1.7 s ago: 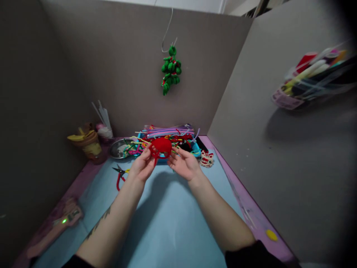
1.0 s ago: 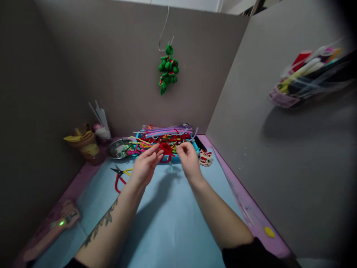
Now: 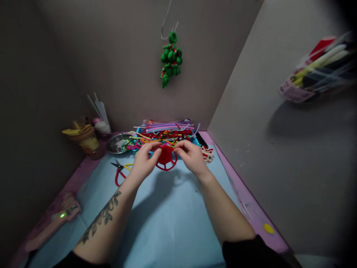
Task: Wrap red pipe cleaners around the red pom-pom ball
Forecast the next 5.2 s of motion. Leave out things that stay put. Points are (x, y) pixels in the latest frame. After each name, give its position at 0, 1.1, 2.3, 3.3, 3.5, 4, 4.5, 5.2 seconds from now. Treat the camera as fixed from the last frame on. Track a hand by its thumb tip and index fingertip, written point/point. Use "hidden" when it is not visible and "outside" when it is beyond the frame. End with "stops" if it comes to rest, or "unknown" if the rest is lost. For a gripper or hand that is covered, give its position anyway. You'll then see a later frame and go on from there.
red woven pipe cleaner ball frame: (166, 156) (161, 143) (121, 130) (90, 133) (125, 140) (139, 142) (140, 144) (103, 132)
scissors with red and yellow handles: (120, 170) (120, 170) (120, 170) (136, 168) (142, 166) (150, 163) (152, 163) (143, 170)
left hand: (163, 150)/(162, 145) (163, 150)/(159, 146) (128, 141)/(130, 137) (94, 137)/(93, 134) (120, 138)/(119, 136) (137, 142)/(136, 140) (139, 142)/(137, 141) (93, 132)/(93, 133)
right hand: (176, 149)/(175, 150) (170, 157)/(167, 158) (155, 161)/(155, 153) (132, 171)/(136, 172) (138, 168)/(145, 169) (144, 164)/(151, 168) (145, 163)/(150, 168) (139, 183)/(145, 170)

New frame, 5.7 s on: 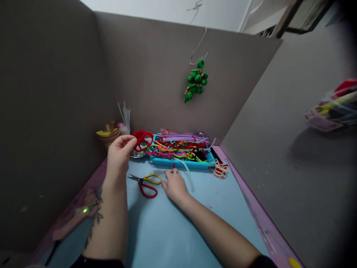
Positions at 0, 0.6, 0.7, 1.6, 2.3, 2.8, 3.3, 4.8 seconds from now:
red woven pipe cleaner ball frame: (142, 141) (155, 148) (161, 152) (179, 167) (176, 160) (177, 160) (177, 161) (179, 164)
left hand: (137, 140)/(134, 138) (151, 146)/(145, 143) (156, 147)/(150, 146) (177, 159)/(179, 159) (172, 152)/(172, 152) (172, 155)/(171, 158) (172, 153)/(171, 157) (173, 155)/(173, 159)
right hand: (162, 180)/(164, 172) (177, 147)/(175, 141) (176, 151)/(174, 151) (183, 158)/(179, 161) (182, 156)/(182, 158) (184, 157)/(182, 160) (184, 156)/(183, 158) (179, 160)/(181, 150)

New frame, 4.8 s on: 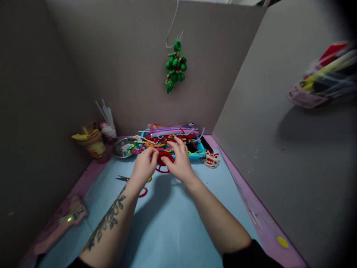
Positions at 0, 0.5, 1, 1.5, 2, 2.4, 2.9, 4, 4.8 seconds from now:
red woven pipe cleaner ball frame: (164, 161) (163, 157) (161, 160) (160, 156) (163, 150) (166, 149) (167, 148) (164, 155) (158, 149)
left hand: (157, 152)/(158, 156) (156, 151)/(156, 156) (158, 152)/(158, 150) (156, 148)/(156, 149) (158, 152)/(159, 148) (154, 155)/(160, 160) (158, 148)/(155, 143) (165, 154)/(157, 142) (159, 149)/(146, 139)
right hand: (164, 156)/(166, 145) (171, 151)/(170, 155) (171, 150)/(169, 144) (168, 153)/(167, 152) (174, 152)/(169, 149) (177, 146)/(178, 145) (175, 148)/(178, 145) (166, 153)/(168, 157) (166, 154)/(166, 154)

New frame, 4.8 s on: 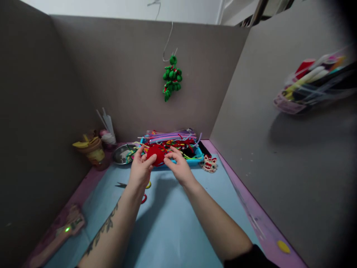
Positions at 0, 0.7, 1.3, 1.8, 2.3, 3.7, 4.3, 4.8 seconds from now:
red woven pipe cleaner ball frame: (157, 155) (159, 156) (165, 156) (162, 156) (163, 154) (166, 172) stops
left hand: (158, 154)/(146, 145) (163, 158)/(148, 143) (163, 158)/(154, 148) (159, 155)/(153, 148) unknown
right hand: (164, 159)/(165, 159) (171, 153)/(169, 153) (170, 153)/(170, 155) (173, 150)/(171, 152) (165, 157)/(168, 160) (162, 164)/(178, 143) (163, 164)/(178, 144) (158, 165)/(157, 161)

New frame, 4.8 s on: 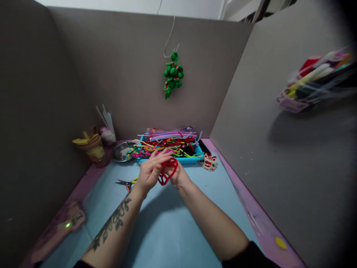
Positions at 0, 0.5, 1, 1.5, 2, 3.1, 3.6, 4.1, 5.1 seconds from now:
red woven pipe cleaner ball frame: (167, 170) (167, 171) (168, 171) (167, 170) (167, 169) (167, 171) (164, 168) (163, 155) (163, 154)
left hand: (162, 164)/(173, 158) (159, 158)/(172, 161) (158, 163)/(167, 154) (165, 155)/(172, 159) (162, 156)/(171, 159) (158, 160)/(171, 160) (153, 156)/(165, 155) (146, 151)/(148, 150) (153, 153)/(155, 147)
right hand: (159, 162)/(157, 158) (161, 163)/(171, 151) (161, 163)/(164, 152) (163, 164)/(172, 146) unknown

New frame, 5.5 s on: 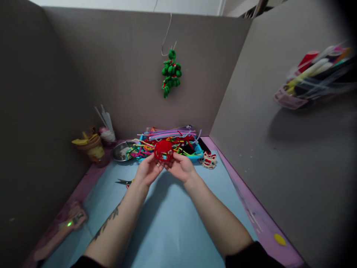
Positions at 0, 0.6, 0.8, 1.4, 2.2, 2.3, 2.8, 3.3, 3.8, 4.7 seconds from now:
red woven pipe cleaner ball frame: (163, 151) (162, 155) (162, 158) (169, 147) (161, 152) (163, 152) (153, 153) (112, 144) (105, 145) (99, 144)
left hand: (156, 154)/(158, 150) (154, 153)/(160, 151) (156, 153)/(162, 153) (159, 153)/(153, 146) (160, 153)/(154, 148) (160, 153)/(154, 148) (150, 150)/(146, 144) (105, 146)/(101, 142) (95, 146)/(93, 142) (88, 146)/(85, 143)
right hand: (171, 154)/(170, 152) (171, 153)/(171, 153) (170, 156)/(172, 156) (174, 150)/(175, 148) (169, 154)/(167, 152) (169, 154)/(167, 152) (170, 152)/(167, 152) (172, 139)/(169, 137) (149, 141)/(148, 140) (152, 116)/(153, 117)

